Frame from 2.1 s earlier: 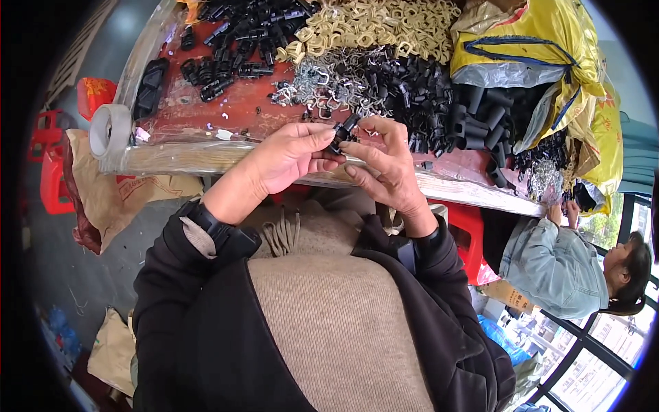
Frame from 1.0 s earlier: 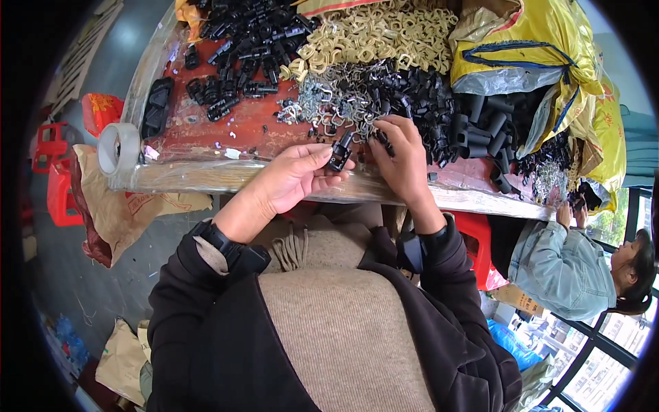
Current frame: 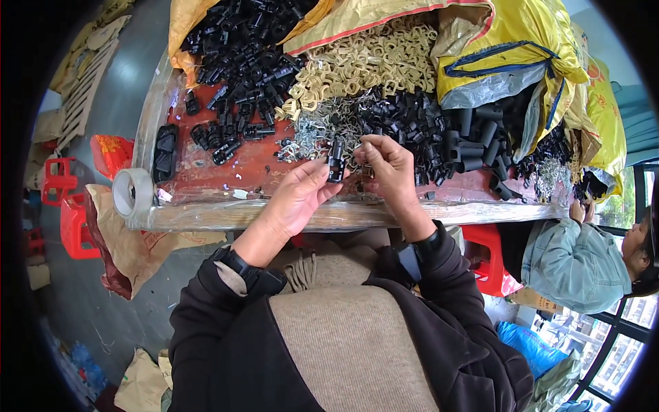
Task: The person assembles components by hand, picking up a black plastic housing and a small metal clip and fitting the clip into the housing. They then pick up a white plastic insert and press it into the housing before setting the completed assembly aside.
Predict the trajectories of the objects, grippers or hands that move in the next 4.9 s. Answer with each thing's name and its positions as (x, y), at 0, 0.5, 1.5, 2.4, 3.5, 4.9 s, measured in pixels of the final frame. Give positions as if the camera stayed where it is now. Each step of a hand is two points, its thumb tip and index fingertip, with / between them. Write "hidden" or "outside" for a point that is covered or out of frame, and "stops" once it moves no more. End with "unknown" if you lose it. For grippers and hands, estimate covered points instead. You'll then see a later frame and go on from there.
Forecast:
black plastic housing: (336, 162) (342, 164) (340, 175) (351, 190) (334, 178) (352, 191)
small metal clip: (359, 150) (352, 156) (359, 177) hidden hidden hidden
cream plastic insert: hidden hidden hidden hidden (408, 125) (355, 198)
left hand: (325, 167)/(339, 161) (331, 171)/(345, 160) (329, 180)/(342, 173) (339, 195)/(350, 189) (324, 186)/(333, 180) (338, 197)/(350, 192)
right hand: (365, 146)/(361, 141) (356, 159)/(352, 152) (366, 173)/(363, 177) (356, 201)/(365, 198) (417, 123)/(418, 117) (366, 195)/(360, 194)

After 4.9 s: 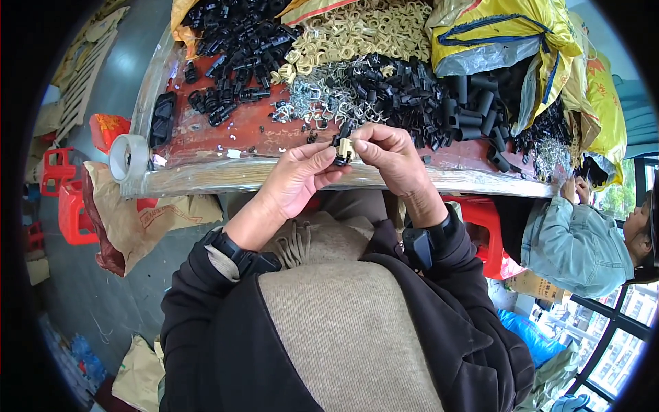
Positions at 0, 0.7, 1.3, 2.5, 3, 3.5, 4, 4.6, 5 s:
black plastic housing: (343, 144) (344, 157) (342, 155) (343, 156) (342, 155) (344, 155) (350, 161) stops
cream plastic insert: (346, 149) (346, 158) hidden (344, 162) (343, 162) (345, 163) hidden hidden hidden
small black plastic cover: (426, 160) (426, 160) (426, 160) (422, 158) (426, 155) (389, 141) (354, 166) (359, 162) hidden
left hand: (329, 148)/(341, 146) (332, 156)/(340, 159) (334, 155)/(342, 159) (335, 155)/(342, 158) (334, 155)/(340, 157) (337, 158)/(344, 156) (336, 159)/(346, 162) (345, 164)/(352, 169) (347, 163)/(353, 156)
right hand: (356, 145)/(351, 146) (359, 156)/(356, 154) (353, 156)/(355, 150) (424, 157)/(428, 150) (426, 153)/(433, 147) (389, 152)/(386, 139) (347, 172)/(351, 153) (441, 151)/(447, 135) (465, 139)/(471, 122)

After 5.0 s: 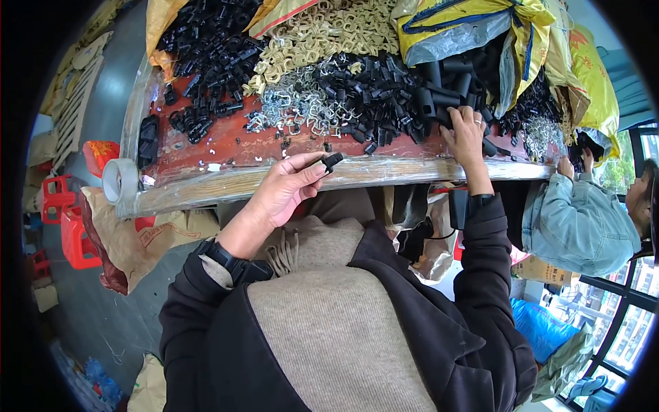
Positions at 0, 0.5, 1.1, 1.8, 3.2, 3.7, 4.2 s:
black plastic tube sleeve: (460, 116) (455, 119) (365, 137) (355, 172) (340, 184) (336, 176) (343, 184)
left hand: (319, 165)/(327, 158) (312, 166)/(320, 162) (310, 160)/(317, 155) (320, 176)/(322, 171) (330, 183)/(333, 160) (327, 179)/(327, 153) (333, 185)/(335, 163)
right hand: (447, 128)/(450, 109) (444, 119)/(452, 106) (362, 142)/(362, 119) (352, 194)/(348, 162) (338, 224)/(313, 152) (350, 182)/(316, 135) (368, 178)/(323, 146)

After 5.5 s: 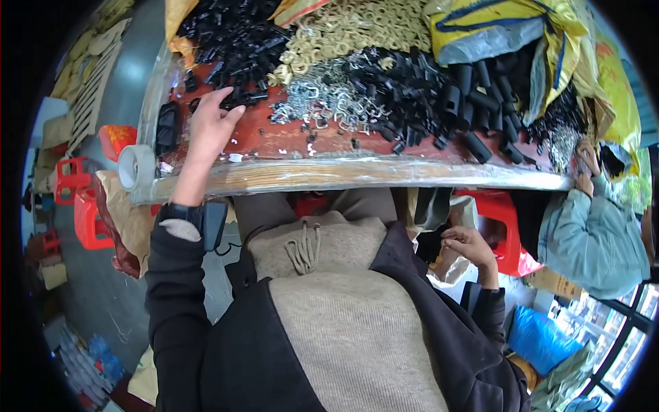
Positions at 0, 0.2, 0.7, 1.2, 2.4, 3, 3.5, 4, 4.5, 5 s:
black plastic housing: (251, 97) (252, 96) (239, 109) (254, 136) (299, 149) (317, 146) (325, 157) (311, 133) (320, 134) (307, 137)
small metal clip: hidden hidden hidden hidden hidden hidden hidden (354, 119) (350, 139) (335, 148)
left hand: (239, 108)/(232, 92) (247, 105)/(242, 88) (245, 117)/(248, 115) (257, 134)/(274, 125) (333, 152)/(328, 151) (312, 139)/(331, 142) (322, 156)/(339, 158) (311, 139)/(325, 136) (311, 139)/(332, 132) (302, 142)/(326, 140)
right hand: (446, 242)/(445, 235) (432, 224)/(429, 220) (359, 135)/(358, 131) (347, 134)/(351, 130) (341, 149)/(335, 154) (339, 154)/(340, 150) (337, 166)/(339, 162) (355, 122)/(357, 119) (361, 128)/(362, 137) (343, 148)/(343, 144)

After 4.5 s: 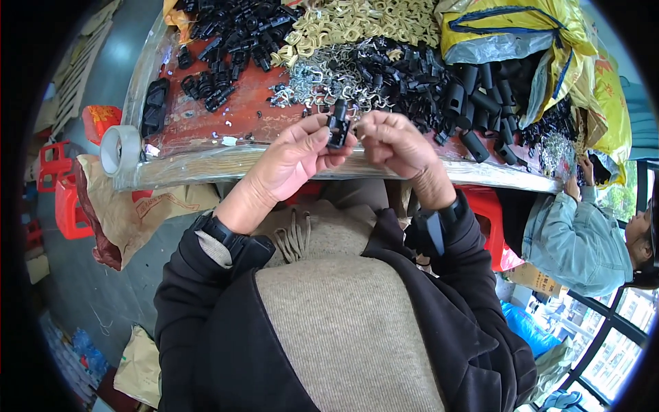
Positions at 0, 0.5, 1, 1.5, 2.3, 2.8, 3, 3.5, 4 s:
black plastic housing: (338, 125) (328, 127) (347, 139) (351, 148) (324, 127) (351, 127) (353, 128) (356, 143) (355, 139)
small metal clip: (357, 131) (343, 139) hidden hidden hidden hidden hidden hidden hidden
cream plastic insert: (394, 54) (394, 54) (394, 54) (394, 54) (402, 57) (377, 132) (364, 138) (356, 148) (353, 142)
left hand: (322, 128)/(342, 122) (312, 130)/(335, 130) (328, 141)/(343, 136) (338, 156)/(348, 150) (316, 141)/(325, 134) (340, 138)/(349, 130) (343, 137)/(353, 130) (338, 148)/(351, 145) (338, 138)/(352, 138)
right hand: (370, 120)/(369, 130) (352, 140)/(351, 136) (357, 148)/(361, 144) (359, 166)/(363, 159) (404, 65)/(405, 63) (375, 138)/(374, 131) (367, 140)/(367, 140) (364, 145)/(362, 146) (362, 138)/(363, 134)

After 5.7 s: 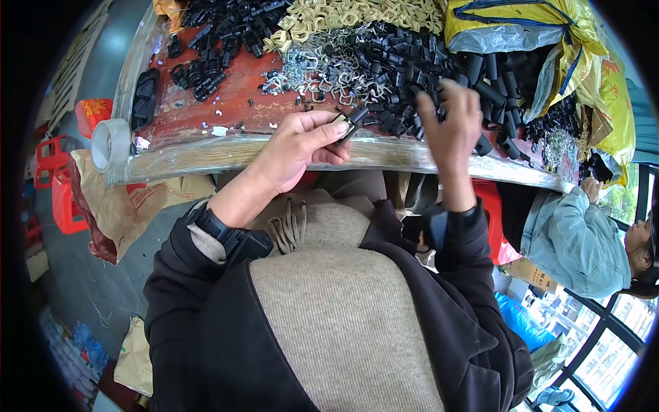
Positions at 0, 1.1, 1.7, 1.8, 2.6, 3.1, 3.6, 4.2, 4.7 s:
black plastic housing: (348, 124) (348, 127) (350, 140) (348, 136) (350, 138) hidden hidden hidden hidden
black plastic tube sleeve: hidden (402, 151) (381, 150) (380, 149) (372, 155) (412, 179) hidden hidden hidden
black plastic housing: (209, 87) (209, 87) (209, 87) (209, 87) (209, 87) (209, 87) (213, 88) (231, 99) (297, 115)
left hand: (344, 124)/(352, 136) (340, 124)/(349, 116) (351, 136)/(356, 123) (354, 135)/(359, 121) (358, 141)/(360, 131) (348, 140)/(346, 120) (218, 84)/(208, 66) (234, 86)/(237, 69) (316, 120)/(311, 103)
right hand: (416, 105)/(432, 89) (423, 130)/(392, 116) (371, 142)/(367, 136) (374, 134)/(366, 132) (389, 118)/(363, 130) (431, 202)/(408, 144) (467, 197)/(471, 194) (322, 88)/(325, 83) (327, 102)/(325, 109)

